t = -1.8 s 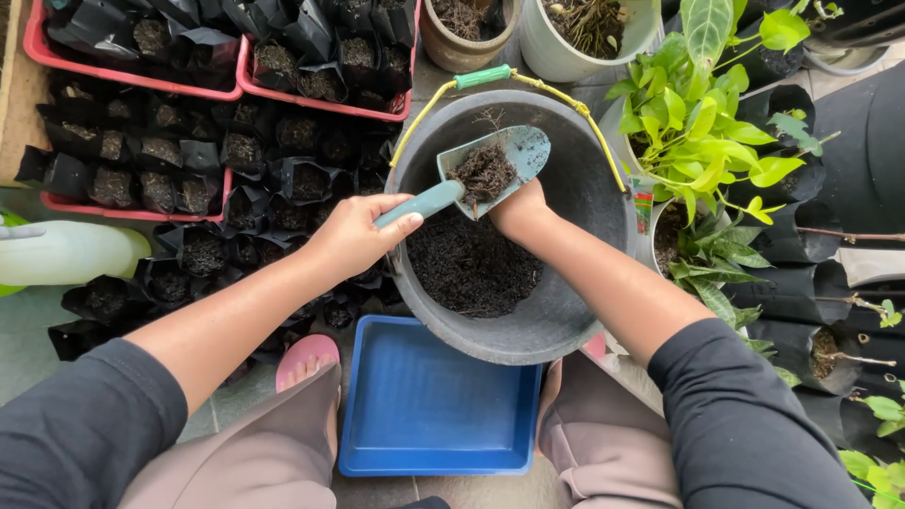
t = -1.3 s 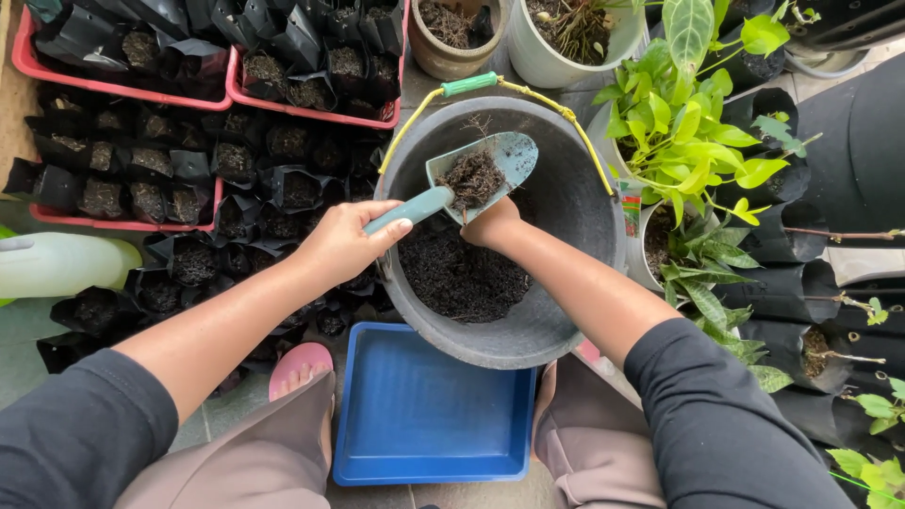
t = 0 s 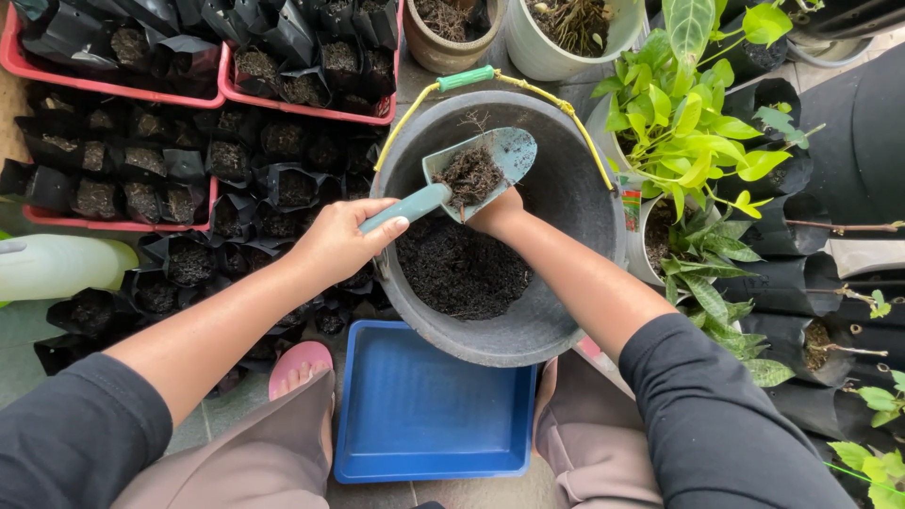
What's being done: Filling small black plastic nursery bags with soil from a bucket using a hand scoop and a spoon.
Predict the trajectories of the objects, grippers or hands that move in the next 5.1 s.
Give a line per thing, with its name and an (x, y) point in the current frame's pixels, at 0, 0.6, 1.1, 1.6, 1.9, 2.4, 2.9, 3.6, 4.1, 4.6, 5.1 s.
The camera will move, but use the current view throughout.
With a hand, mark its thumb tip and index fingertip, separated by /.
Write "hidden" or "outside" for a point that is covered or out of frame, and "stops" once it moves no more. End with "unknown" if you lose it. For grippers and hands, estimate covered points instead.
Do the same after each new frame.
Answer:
metal spoon: hidden hidden (443, 226) (532, 183) (547, 145) (507, 194) (494, 223) hidden hidden (497, 256) (520, 177)
right hand: (441, 196)/(448, 199) (444, 205)/(455, 211) (458, 223)/(464, 227) (575, 202)/(547, 191) (598, 170)/(572, 159) (534, 196)/(526, 199) (509, 221)/(505, 226) (499, 179)/(502, 190) (519, 190)/(521, 200) (521, 257)/(519, 258) (545, 189)/(545, 197)

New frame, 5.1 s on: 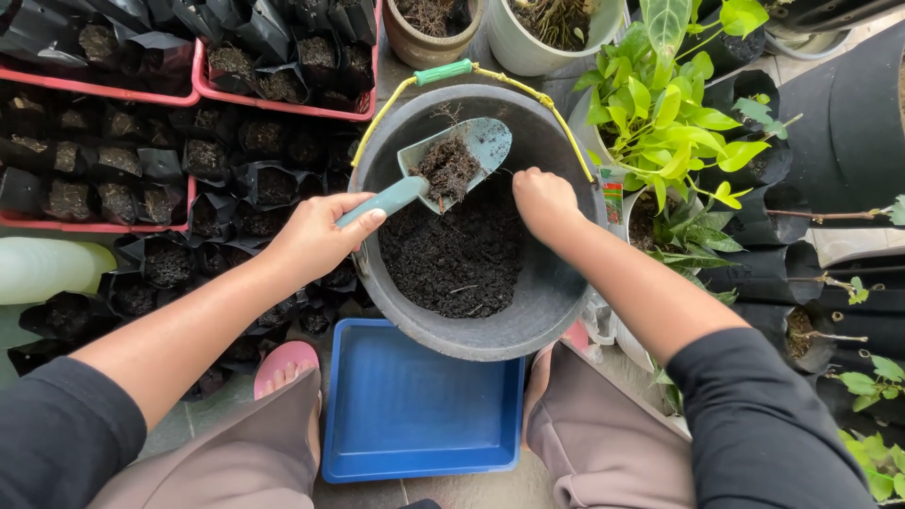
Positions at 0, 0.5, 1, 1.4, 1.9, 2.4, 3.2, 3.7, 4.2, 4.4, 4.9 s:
metal spoon: (505, 173) (483, 215) (461, 258) (500, 260) (530, 247) (496, 246) (444, 244) (510, 255) (461, 292) (497, 280) (536, 205)
right hand: (530, 184)/(530, 192) (479, 202)/(482, 205) (487, 254)/(473, 256) (538, 253)/(524, 254) (559, 243)/(561, 250) (508, 189)/(502, 186) (475, 240)/(458, 244) (552, 257)/(535, 257) (489, 282)/(477, 290) (530, 271)/(511, 272) (570, 206)/(566, 213)

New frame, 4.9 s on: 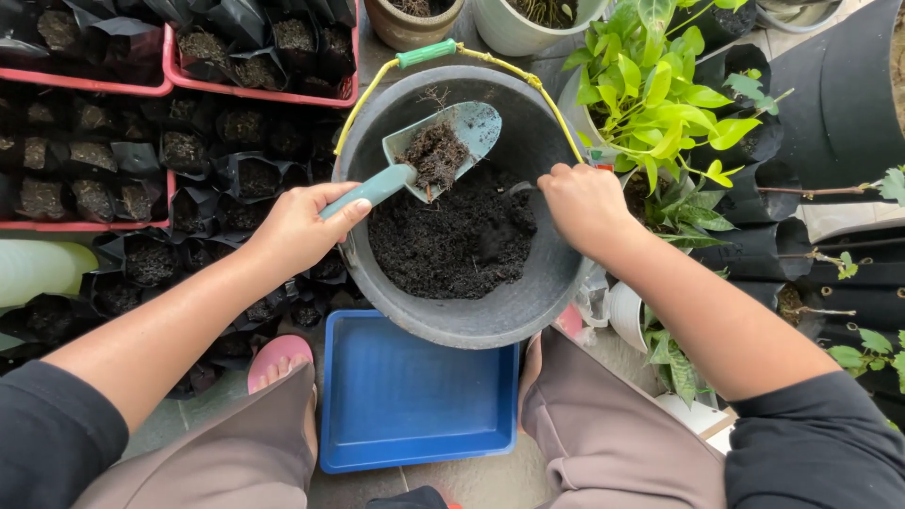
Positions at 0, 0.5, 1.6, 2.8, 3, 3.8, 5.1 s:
metal spoon: (525, 188) hidden (500, 219) (472, 282) (476, 283) (508, 217) (487, 190)
right hand: (559, 188)/(555, 195) (524, 227)/(527, 237) (537, 221)/(536, 225) (502, 272)/(490, 275) (504, 274)/(494, 277) (553, 223)/(538, 215) (522, 206)/(510, 200)

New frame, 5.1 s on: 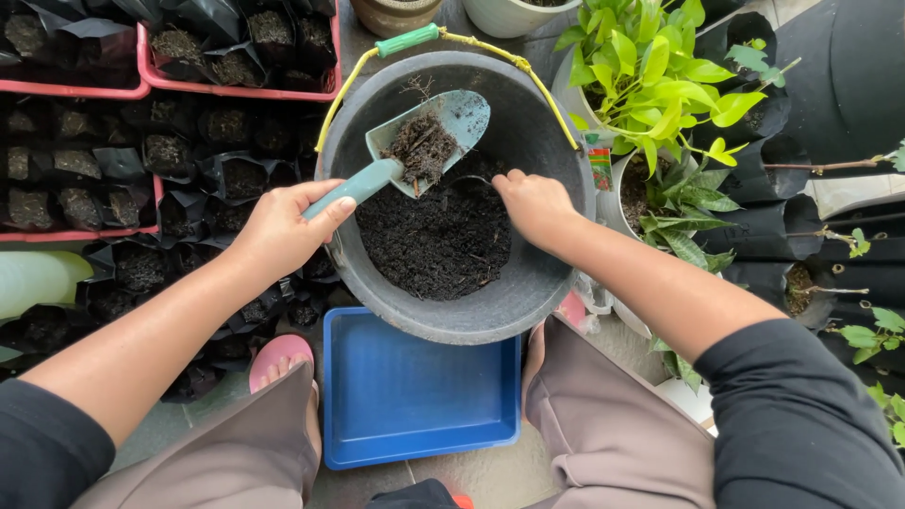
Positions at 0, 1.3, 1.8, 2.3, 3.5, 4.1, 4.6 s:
metal spoon: (479, 180) (459, 226) (460, 248) (462, 268) (456, 254) (491, 254) (440, 202)
right hand: (517, 194)/(504, 188) (497, 220)/(487, 227) (508, 249)/(517, 248) (494, 263)/(483, 262) (491, 240)/(481, 245) (520, 244)/(515, 251) (489, 197)/(474, 199)

